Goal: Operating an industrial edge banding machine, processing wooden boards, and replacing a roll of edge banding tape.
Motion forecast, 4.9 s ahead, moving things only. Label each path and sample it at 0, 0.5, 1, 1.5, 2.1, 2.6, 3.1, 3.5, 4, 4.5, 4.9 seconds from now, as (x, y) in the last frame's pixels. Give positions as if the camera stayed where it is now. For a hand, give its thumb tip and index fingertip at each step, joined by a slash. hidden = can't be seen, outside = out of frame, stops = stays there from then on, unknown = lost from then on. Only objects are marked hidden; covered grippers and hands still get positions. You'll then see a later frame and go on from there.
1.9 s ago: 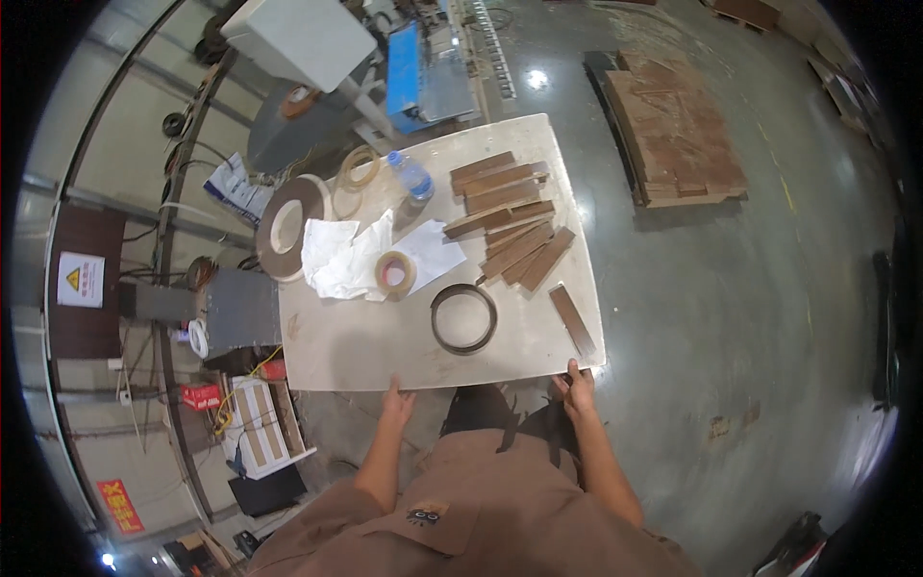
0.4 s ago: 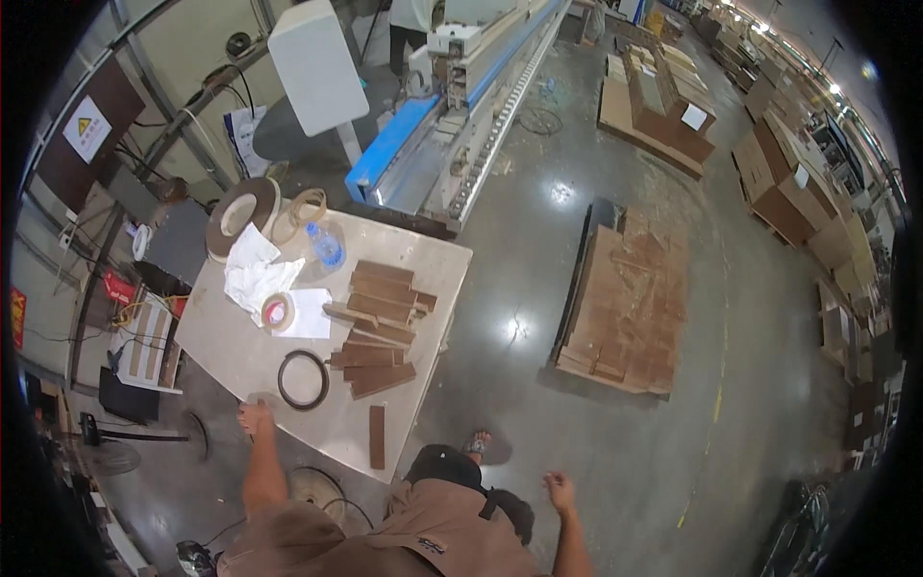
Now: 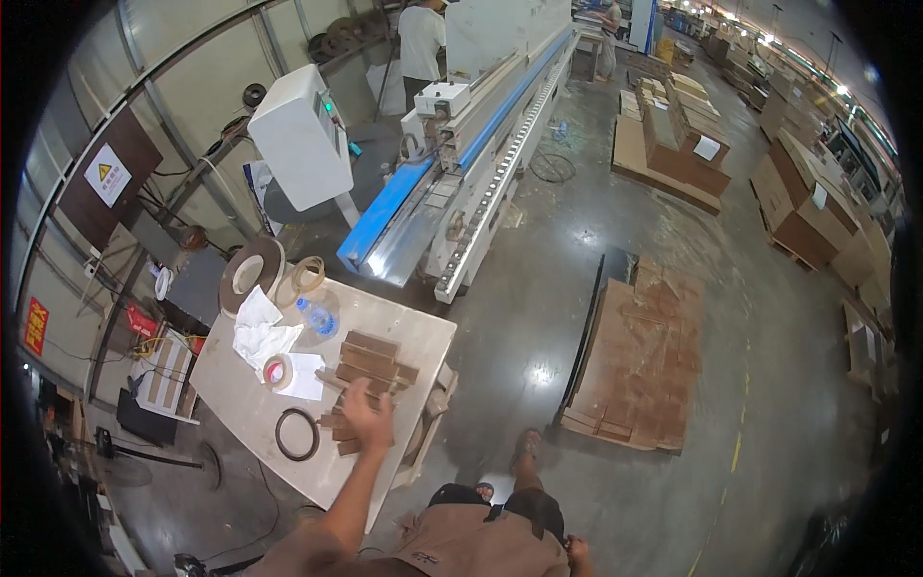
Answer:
left hand: (385, 399)/(367, 383) (499, 358)/(490, 343) (442, 264)/(426, 256) (343, 183)/(307, 180) (311, 210)/(288, 206) (389, 249)/(378, 241) (460, 298)/(441, 297) (461, 288)/(444, 288) (463, 285)/(441, 286) (420, 284)/(402, 285) (369, 361)/(363, 377)
right hand: (571, 533)/(566, 537) (595, 464)/(586, 469) (609, 385)/(607, 389) (590, 328)/(590, 335) (576, 290)/(576, 298) (563, 253)/(562, 258) (490, 229)/(487, 228) (485, 250)/(469, 241) (486, 246)/(475, 236) stops

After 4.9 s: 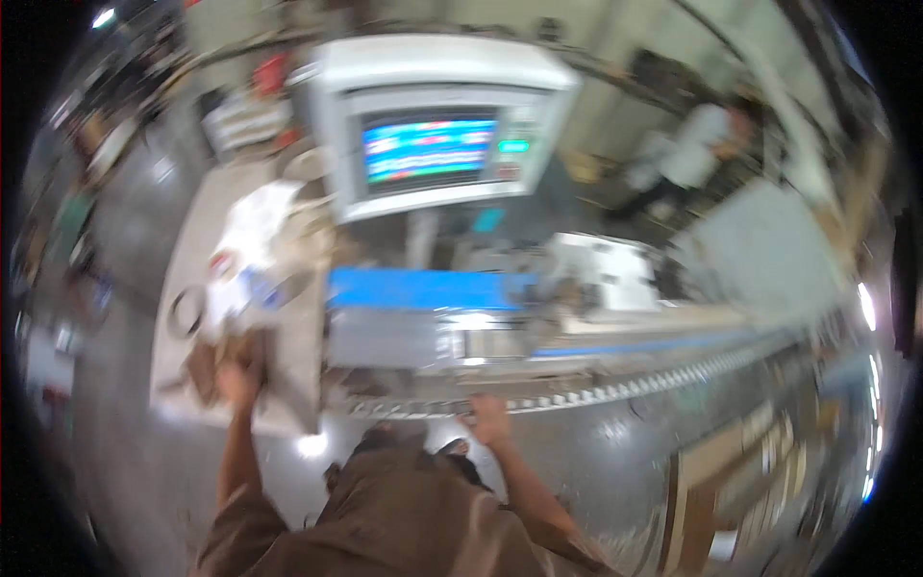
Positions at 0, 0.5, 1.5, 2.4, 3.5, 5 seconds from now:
short brown wooden strip: (239, 356) (257, 344) (484, 327) (489, 322) hidden hidden
left hand: (260, 355)/(248, 354) (258, 351)/(245, 338) (463, 338)/(477, 322) (456, 338)/(478, 327) (440, 318)/(443, 312) (385, 263)/(374, 266)

